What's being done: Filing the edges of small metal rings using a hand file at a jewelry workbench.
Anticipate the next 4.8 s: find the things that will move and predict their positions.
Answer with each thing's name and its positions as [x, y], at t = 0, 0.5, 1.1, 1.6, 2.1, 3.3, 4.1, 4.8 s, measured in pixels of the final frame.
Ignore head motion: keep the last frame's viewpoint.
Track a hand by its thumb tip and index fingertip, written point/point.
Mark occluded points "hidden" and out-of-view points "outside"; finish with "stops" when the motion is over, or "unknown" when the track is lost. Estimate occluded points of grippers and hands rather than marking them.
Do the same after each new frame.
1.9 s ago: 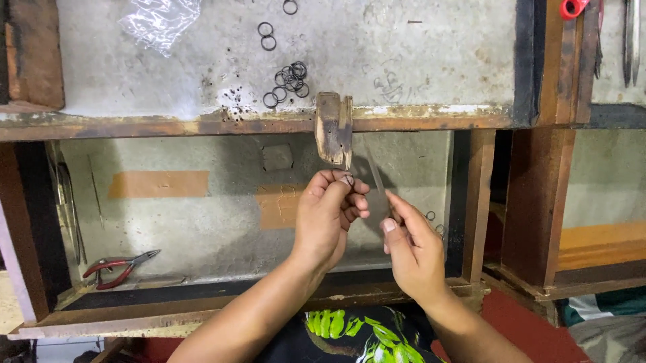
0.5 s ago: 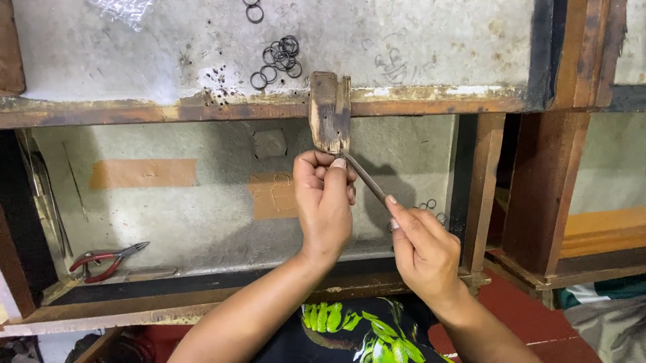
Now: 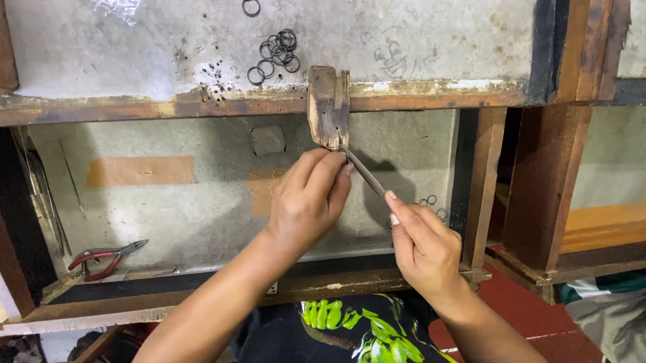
flat metal hand file: [371, 179] [375, 182] [375, 185] [362, 169] [383, 164] [373, 179] [349, 153] [327, 129]
left hand: [349, 164]/[347, 157] [339, 162]/[340, 161] [342, 168]/[339, 165] [343, 167]/[341, 162] [347, 167]/[343, 166] [339, 161]/[338, 166] stops
right hand: [397, 215]/[387, 196] [398, 221]/[393, 200] [402, 221]/[394, 204] [390, 206]/[379, 188] [409, 206]/[405, 184] [399, 213]/[388, 195] [383, 190]/[369, 173] [363, 166]/[350, 148]

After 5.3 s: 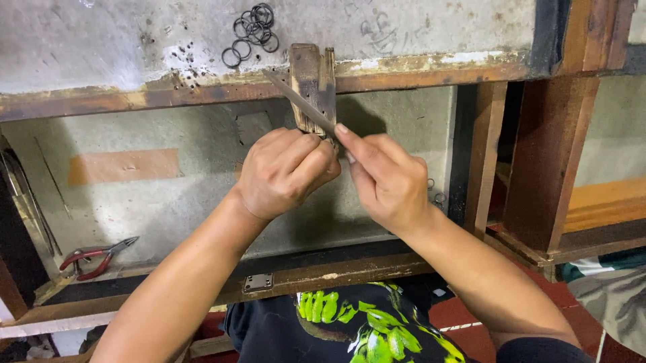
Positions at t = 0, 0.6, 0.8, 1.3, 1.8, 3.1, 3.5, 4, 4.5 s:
flat metal hand file: [309, 108] [321, 109] [342, 139] [342, 140] [343, 141] [318, 116] [320, 116] [355, 158] [354, 158]
right hand: [353, 149]/[338, 132] [362, 153]/[348, 133] [378, 176]/[363, 158] [375, 174]/[361, 156] [378, 174]/[363, 158] [357, 154]/[342, 136] [362, 156]/[346, 139] [385, 190]/[370, 170] [379, 195]/[365, 173]

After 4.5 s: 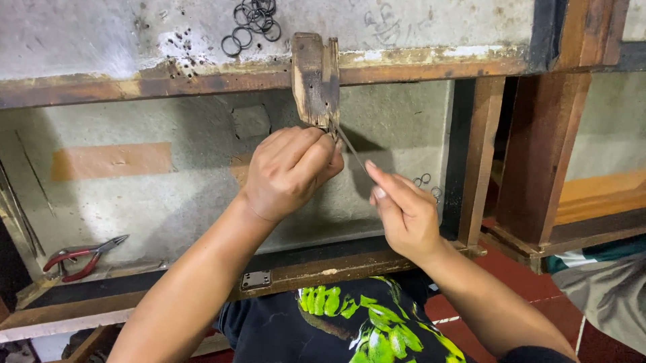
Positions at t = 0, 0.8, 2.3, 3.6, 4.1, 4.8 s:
flat metal hand file: [354, 153] [349, 147] [351, 150] [359, 166] [383, 157] [391, 153]
small dark metal ring: [332, 135] [332, 135] [334, 135] [331, 139] [338, 163] [358, 217]
left hand: [339, 147]/[329, 150] [335, 145]/[329, 149] [333, 146]/[330, 147] [337, 146]/[332, 147] [333, 169]/[336, 166] [362, 230]/[355, 225]
right hand: [379, 190]/[366, 167] [373, 192]/[361, 164] [372, 194]/[361, 164] [383, 206]/[371, 179] [384, 201]/[376, 174] [373, 220]/[367, 216]

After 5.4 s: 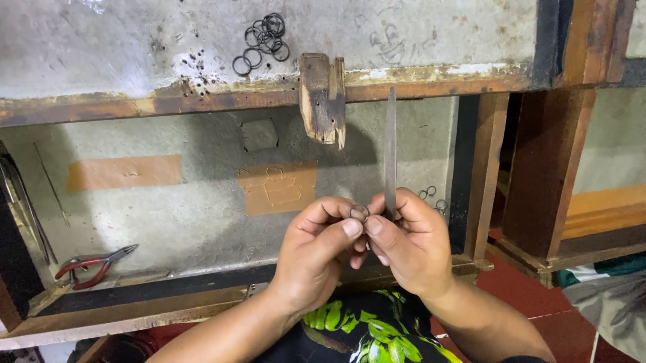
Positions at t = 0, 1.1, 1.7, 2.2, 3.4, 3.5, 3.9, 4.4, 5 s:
flat metal hand file: [391, 156] [365, 145] [369, 151] [350, 137] [316, 132] stops
small dark metal ring: [358, 214] [352, 175] [346, 155] stops
left hand: [356, 226]/[355, 222] [340, 175]/[353, 177] [335, 155]/[340, 162] [335, 148]/[334, 156] [337, 150]/[345, 144] stops
right hand: [370, 221]/[369, 221] [387, 185]/[368, 168] [392, 185]/[385, 160] [377, 169]/[368, 149] [355, 140]/[350, 147] [364, 135]/[358, 142] [361, 141]/[357, 145] [353, 138]/[346, 146] [360, 144]/[355, 148]

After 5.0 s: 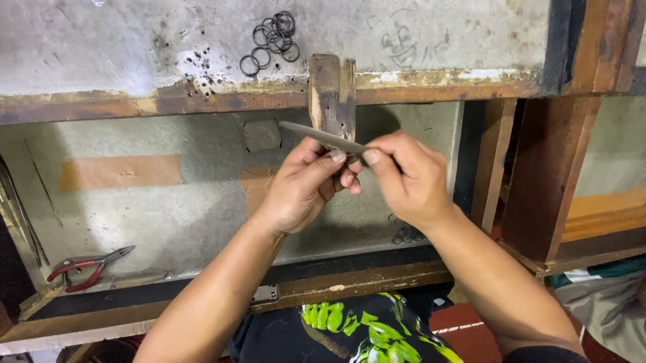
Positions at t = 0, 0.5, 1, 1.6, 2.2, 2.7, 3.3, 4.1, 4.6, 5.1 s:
flat metal hand file: [325, 137] [363, 145] [362, 151] [361, 154] [352, 149] [332, 141] [327, 138] [356, 151] [332, 140] [340, 140]
right hand: [369, 149]/[363, 153] [398, 158]/[389, 160] [398, 163]/[391, 166] [394, 164]/[387, 169] [387, 161]/[382, 166] [374, 151]/[369, 157] [368, 151]/[362, 155] [390, 165]/[383, 168] [372, 152]/[364, 157] [377, 153]/[371, 156]

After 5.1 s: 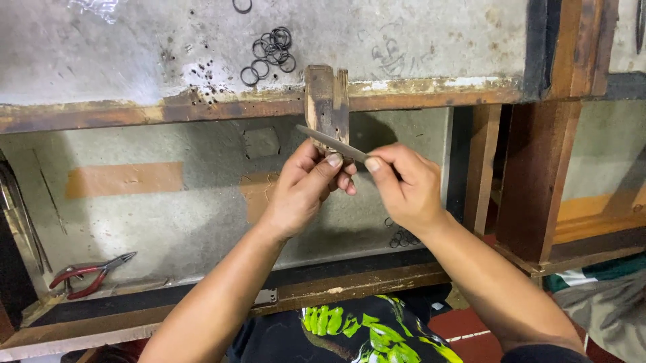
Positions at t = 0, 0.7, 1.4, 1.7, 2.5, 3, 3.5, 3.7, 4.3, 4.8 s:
flat metal hand file: [336, 144] [372, 154] [365, 164] [371, 165] [370, 167] [368, 165] [356, 158] [369, 167] [350, 155] [360, 160]
right hand: [371, 156]/[365, 159] [396, 185]/[387, 167] [395, 187]/[378, 166] [401, 188]/[384, 168] [402, 192]/[386, 172] [401, 189]/[386, 170] [390, 181]/[372, 162] [404, 191]/[387, 171] [384, 180]/[365, 161] [393, 182]/[375, 164]

